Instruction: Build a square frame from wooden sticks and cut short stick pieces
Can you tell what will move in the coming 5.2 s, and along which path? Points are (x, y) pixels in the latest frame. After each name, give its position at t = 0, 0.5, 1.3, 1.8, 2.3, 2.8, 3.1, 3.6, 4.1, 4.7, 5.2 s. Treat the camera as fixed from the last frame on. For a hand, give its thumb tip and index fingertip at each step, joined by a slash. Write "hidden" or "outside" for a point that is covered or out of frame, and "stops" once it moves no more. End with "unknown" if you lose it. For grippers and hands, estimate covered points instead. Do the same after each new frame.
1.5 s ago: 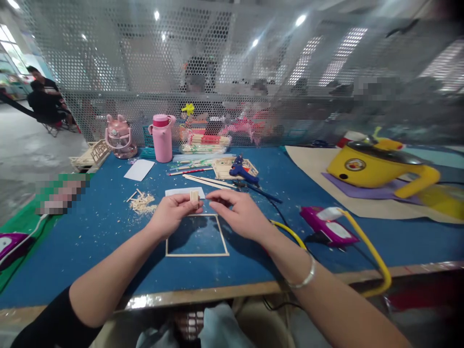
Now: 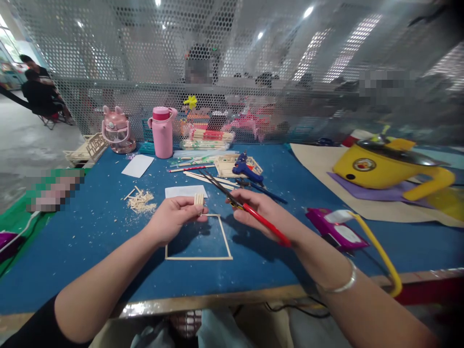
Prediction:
bundle of short wooden sticks: (199, 201) (193, 200) (201, 206) (203, 213) (193, 197) (193, 193) (198, 201) (200, 200) (201, 204) stops
scissors with red and yellow handles: (239, 203) (229, 196) (251, 206) (258, 209) stops
left hand: (207, 206)/(206, 205) (200, 201)/(198, 202) (211, 209)/(207, 212) (211, 216)/(210, 221) (200, 197)/(199, 196) (200, 197)/(200, 193) (204, 204)/(201, 197) (206, 205)/(204, 197) (209, 209)/(207, 211) (209, 211)/(209, 210) (210, 213)/(209, 216)
right hand: (230, 214)/(228, 205) (223, 202)/(219, 201) (248, 210)/(244, 204) (200, 205)/(203, 211) (212, 186)/(213, 191) (197, 205)/(193, 190) (199, 212)/(195, 184) (195, 220)/(192, 189) (196, 221)/(192, 196) (199, 222)/(199, 178) (196, 223)/(193, 199)

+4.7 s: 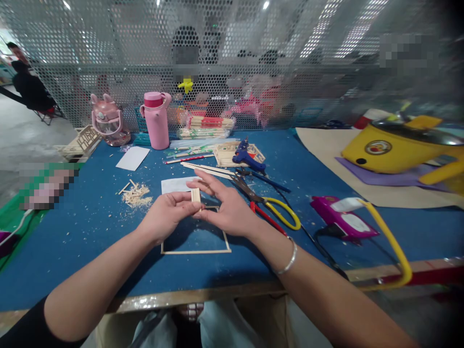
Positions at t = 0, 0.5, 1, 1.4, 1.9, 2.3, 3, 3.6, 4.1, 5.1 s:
bundle of short wooden sticks: (196, 196) (197, 199) (199, 202) (198, 201) (197, 200) (190, 192) (196, 199) (203, 204) (205, 203) (201, 191)
left hand: (204, 203)/(205, 202) (206, 205)/(205, 209) (199, 196)/(194, 177) (207, 209)/(195, 177) (209, 207)/(207, 200) (200, 199)/(197, 190) (205, 202)/(192, 176) (207, 216)/(198, 179) (206, 214)/(204, 212) (198, 193)/(203, 192)
right hand: (194, 215)/(192, 168) (192, 216)/(187, 191) (191, 213)/(189, 189) (195, 209)/(188, 193) (194, 208)/(195, 182) (197, 212)/(199, 170) (194, 211)/(193, 175) (196, 197)/(205, 204) (197, 197)/(209, 203) (195, 196)/(202, 203)

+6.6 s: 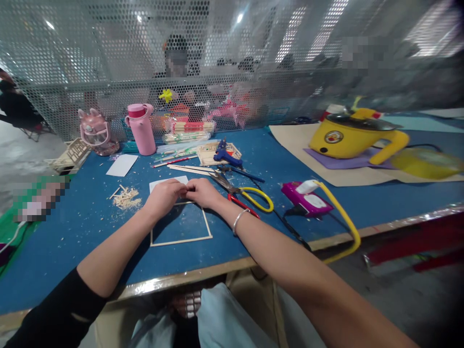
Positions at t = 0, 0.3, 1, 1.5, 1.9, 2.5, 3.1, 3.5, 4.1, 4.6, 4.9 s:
left hand: (182, 189)/(186, 194) (183, 190)/(188, 193) (183, 193)/(186, 192) (185, 191)/(190, 195) (176, 189)/(177, 187) (182, 197)/(181, 197) (174, 193)/(175, 189) (180, 192)/(186, 185) (178, 198)/(185, 186) stops

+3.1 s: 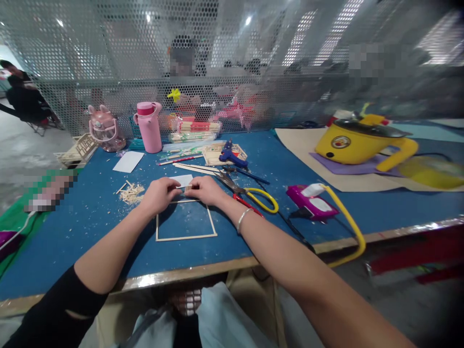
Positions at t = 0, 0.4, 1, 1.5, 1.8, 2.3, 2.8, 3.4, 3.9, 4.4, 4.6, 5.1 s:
left hand: (180, 190)/(180, 186) (186, 189)/(192, 184) (183, 195)/(191, 184) (183, 196)/(190, 184) (184, 197)/(191, 184) (186, 197)/(191, 184) (175, 182)/(181, 177) (178, 191)/(193, 185) (180, 186)/(179, 187) (183, 195)/(182, 188) (184, 192)/(184, 187) (183, 191)/(183, 190)

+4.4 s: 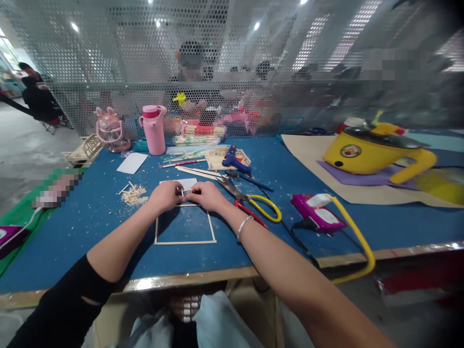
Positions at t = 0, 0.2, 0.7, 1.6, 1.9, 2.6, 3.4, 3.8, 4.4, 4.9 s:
left hand: (184, 199)/(183, 191) (185, 196)/(185, 191) (184, 195)/(184, 194) (185, 195)/(186, 192) (185, 194)/(185, 193) (188, 192)/(188, 195) (189, 192)/(188, 196) (189, 191)/(188, 194) (188, 192)/(190, 194) (185, 195)/(187, 191)
right hand: (185, 197)/(191, 202) (183, 197)/(192, 202) (182, 197)/(191, 201) (181, 196)/(189, 201) (182, 196)/(191, 201) (184, 197)/(185, 199) (243, 200)/(239, 188) (208, 194)/(202, 187) (182, 197)/(189, 201) (183, 197)/(188, 200)

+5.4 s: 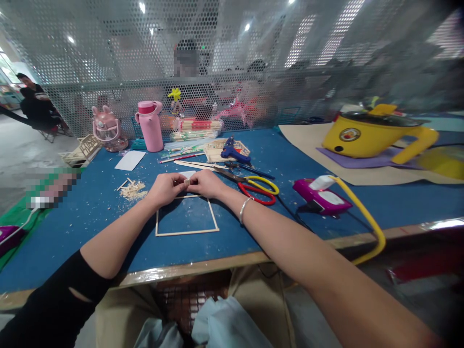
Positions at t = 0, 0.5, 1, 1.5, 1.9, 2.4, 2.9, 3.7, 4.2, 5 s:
bundle of short wooden sticks: (187, 182) (187, 183) (189, 184) (188, 184) (187, 182) (187, 185) (186, 173) (181, 181) (183, 177) (183, 181)
left hand: (187, 184)/(187, 185) (187, 184)/(188, 182) (189, 182)/(190, 182) (188, 182)/(190, 185) (186, 172)/(186, 179) (187, 174)/(187, 179) (189, 171)/(195, 183) (184, 173)/(186, 176) (191, 177)/(192, 179) (191, 180)/(190, 181)
right hand: (187, 188)/(192, 193) (184, 189)/(189, 192) (186, 189)/(186, 190) (186, 191)/(185, 192) (186, 182)/(191, 192) (181, 190)/(190, 198) (183, 182)/(188, 191) (185, 189)/(189, 179) (189, 185)/(191, 178) (188, 200)/(179, 157)

